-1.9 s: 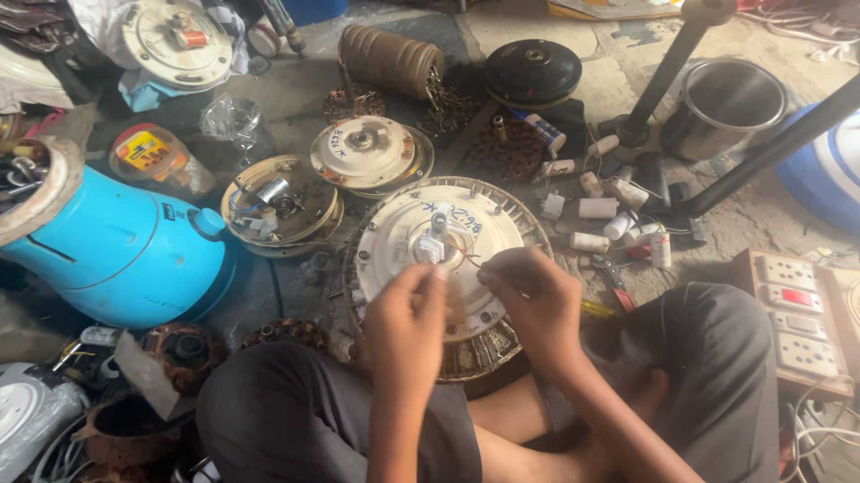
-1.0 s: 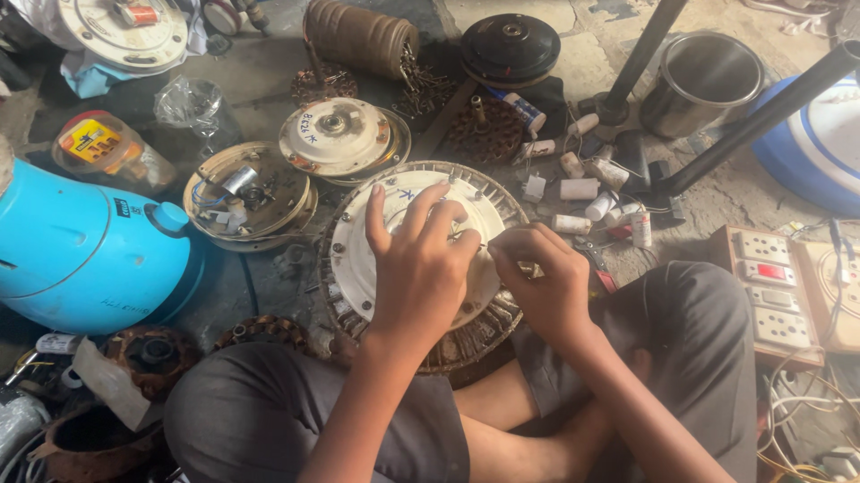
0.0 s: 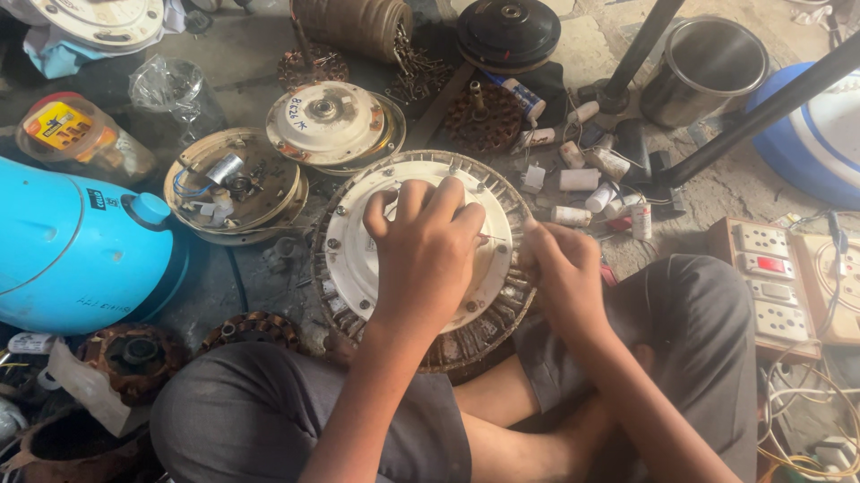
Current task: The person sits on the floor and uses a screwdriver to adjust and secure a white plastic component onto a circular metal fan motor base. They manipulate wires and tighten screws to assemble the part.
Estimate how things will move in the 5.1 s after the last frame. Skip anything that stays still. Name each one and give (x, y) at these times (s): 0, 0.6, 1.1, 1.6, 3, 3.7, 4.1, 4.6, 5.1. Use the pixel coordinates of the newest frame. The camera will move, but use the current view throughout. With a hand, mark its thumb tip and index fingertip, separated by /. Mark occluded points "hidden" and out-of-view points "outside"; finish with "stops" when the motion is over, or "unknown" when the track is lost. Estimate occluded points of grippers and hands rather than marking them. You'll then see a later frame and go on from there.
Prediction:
left hand: (473, 228)/(474, 229) (473, 230)/(475, 236) (478, 235)/(477, 232) (490, 241)/(495, 231) (486, 235)/(482, 220) (476, 245)/(474, 232) (481, 245)/(475, 235) (479, 245)/(474, 232) (488, 246)/(482, 229)
right hand: (527, 226)/(523, 256) (508, 245)/(513, 234) (525, 248)/(531, 239) (514, 244)/(520, 222) (517, 245)/(515, 227) (506, 249)/(502, 236) (503, 245)/(505, 236) (505, 248)/(507, 233) (507, 246)/(513, 239)

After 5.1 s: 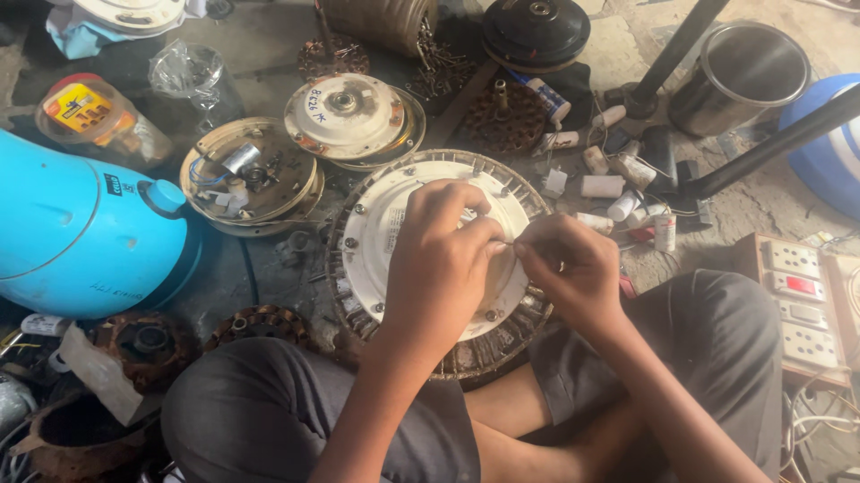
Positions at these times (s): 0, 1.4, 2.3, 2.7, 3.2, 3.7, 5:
cream ceiling fan motor with white terminal block: (435, 248) outside outside outside stops
left hand: (503, 250)/(499, 232) outside outside outside outside outside outside
right hand: (520, 250)/(526, 242) outside outside outside outside outside outside

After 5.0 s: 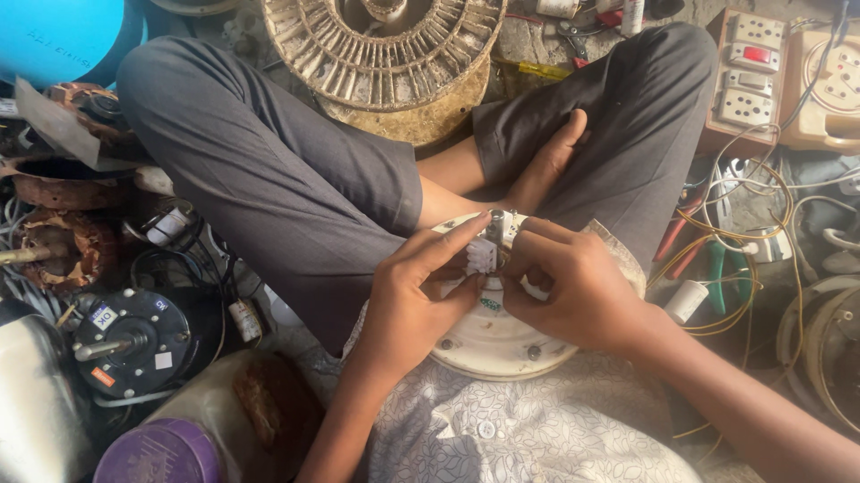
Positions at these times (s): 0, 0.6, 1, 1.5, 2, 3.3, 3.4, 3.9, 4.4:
cream ceiling fan motor with white terminal block: (501, 301) (499, 300) (495, 300) (495, 306) (491, 277) (493, 258) (494, 258) (509, 255) (512, 254)
yellow screwdriver: (536, 68) (536, 68) (536, 68) (536, 68) (539, 18) (560, 236) (556, 237) (545, 251) (531, 256)
left hand: (483, 285)/(489, 215) (481, 285)/(486, 214) (478, 287)/(482, 216) (493, 250)/(495, 221) (495, 197)/(504, 194) (504, 156)/(526, 179) stops
right hand: (507, 290)/(516, 275) (504, 290)/(512, 275) (504, 292)/(506, 278) (564, 140)/(556, 131) (546, 29)/(560, 18) (555, 249)/(554, 226) (555, 254)/(551, 232) (547, 279)/(552, 257) (531, 285)/(546, 274)

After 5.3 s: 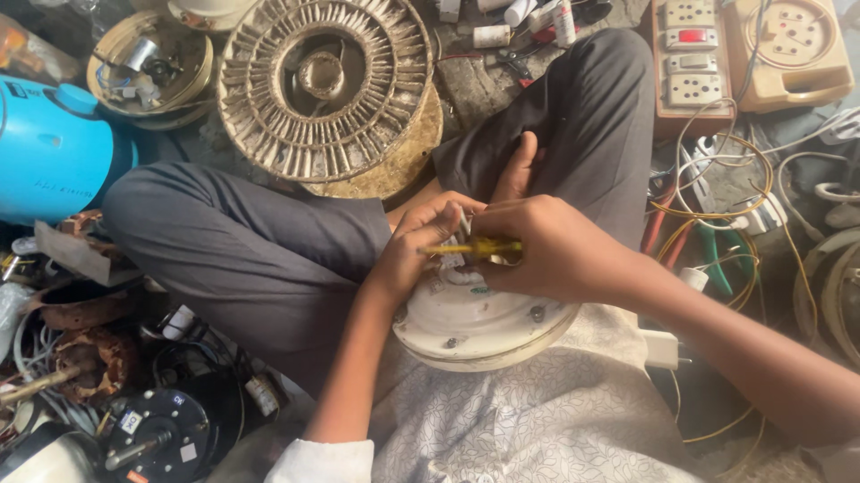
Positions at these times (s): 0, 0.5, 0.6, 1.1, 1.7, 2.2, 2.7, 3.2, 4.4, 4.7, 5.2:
cream ceiling fan motor with white terminal block: (484, 298) (481, 299) (481, 300) (481, 302) (475, 310) stops
yellow screwdriver: (473, 248) (463, 251) (463, 255) (460, 255) (451, 261) (442, 274) (444, 266) (456, 273) (484, 281) (487, 276) (477, 286)
left hand: (452, 201)/(486, 218) (454, 206)/(487, 217) (455, 207)/(487, 219) (454, 207)/(486, 221) (455, 214)/(483, 220) (460, 218)/(487, 224) (462, 221)/(483, 225) (465, 231)/(483, 228) (475, 327)/(467, 319) (471, 329)/(458, 309) (467, 323)/(453, 315)
right hand: (489, 277)/(476, 249) (484, 272)/(469, 234) (486, 273)/(467, 232) (484, 279)/(466, 235) (483, 284)/(479, 261) (482, 293)/(468, 259) (484, 294)/(460, 252) (487, 295)/(478, 268) (510, 304)/(491, 292) (508, 303)/(494, 286) (489, 307)/(486, 289)

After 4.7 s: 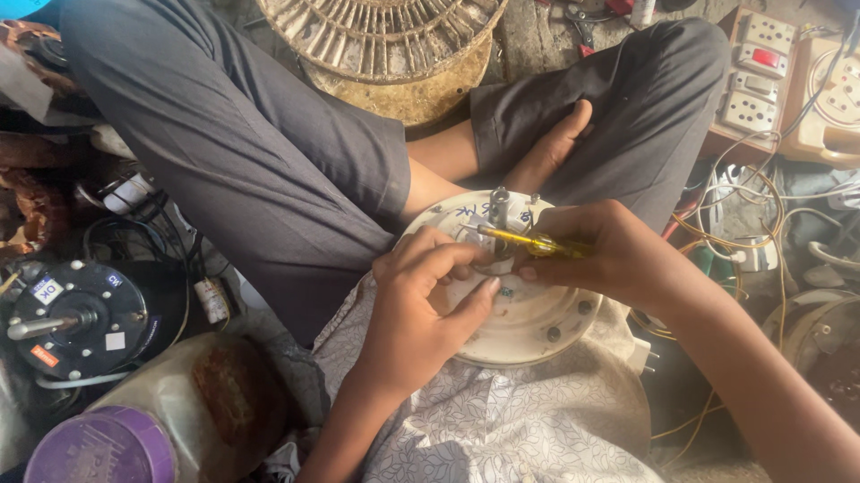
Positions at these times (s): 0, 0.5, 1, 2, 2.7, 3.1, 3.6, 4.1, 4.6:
yellow screwdriver: (529, 241) (520, 249) (513, 247) (503, 257) (506, 244) (502, 248) (503, 244) (505, 248) (551, 233)
left hand: (496, 290)/(488, 267) (493, 284)/(482, 271) (472, 276)/(464, 265) (471, 262)/(467, 225) (479, 264)/(464, 224) (486, 273)/(466, 225) (491, 270)/(463, 235) (489, 264)/(462, 231) (496, 254)/(484, 196)
right hand: (530, 276)/(517, 255) (514, 275)/(513, 255) (517, 265)/(521, 249) (514, 274)/(517, 250) (517, 269)/(515, 248) (513, 272)/(512, 247) (513, 267)/(516, 245) (510, 270)/(519, 257) (565, 266)/(551, 241)

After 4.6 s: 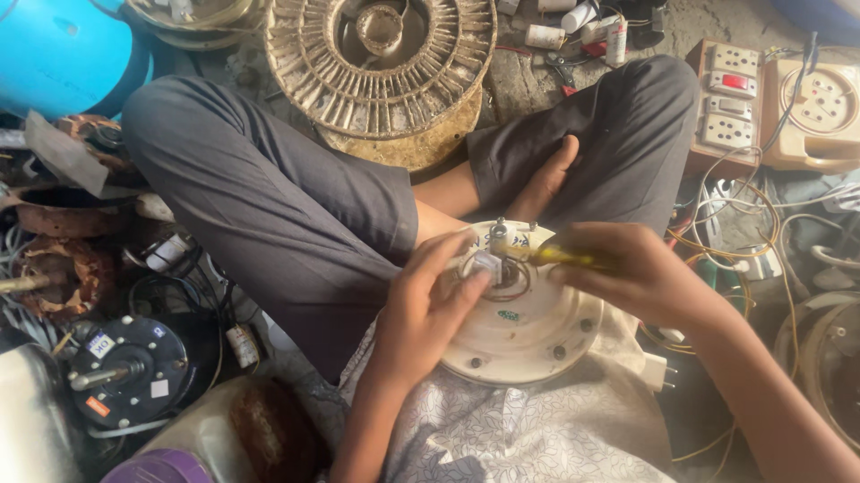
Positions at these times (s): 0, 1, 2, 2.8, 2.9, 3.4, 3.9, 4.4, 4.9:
yellow screwdriver: (540, 254) (562, 293) (508, 304) (530, 303) (533, 310) (539, 311) (557, 307) (506, 289) (529, 283)
left hand: (489, 278)/(473, 227) (492, 234)/(519, 229) (492, 229)/(505, 245) (496, 237)/(479, 256) (495, 236)/(478, 255) (497, 237)/(476, 254) (505, 236)/(478, 255) (504, 228)/(487, 243) (507, 230)/(479, 253)
right hand: (557, 283)/(542, 261) (574, 318)/(548, 279) (536, 394)/(513, 304) (564, 348)/(536, 289) (557, 358)/(532, 290) (561, 357)/(541, 282) (568, 325)/(548, 286) (519, 300)/(505, 274) (537, 296)/(512, 273)

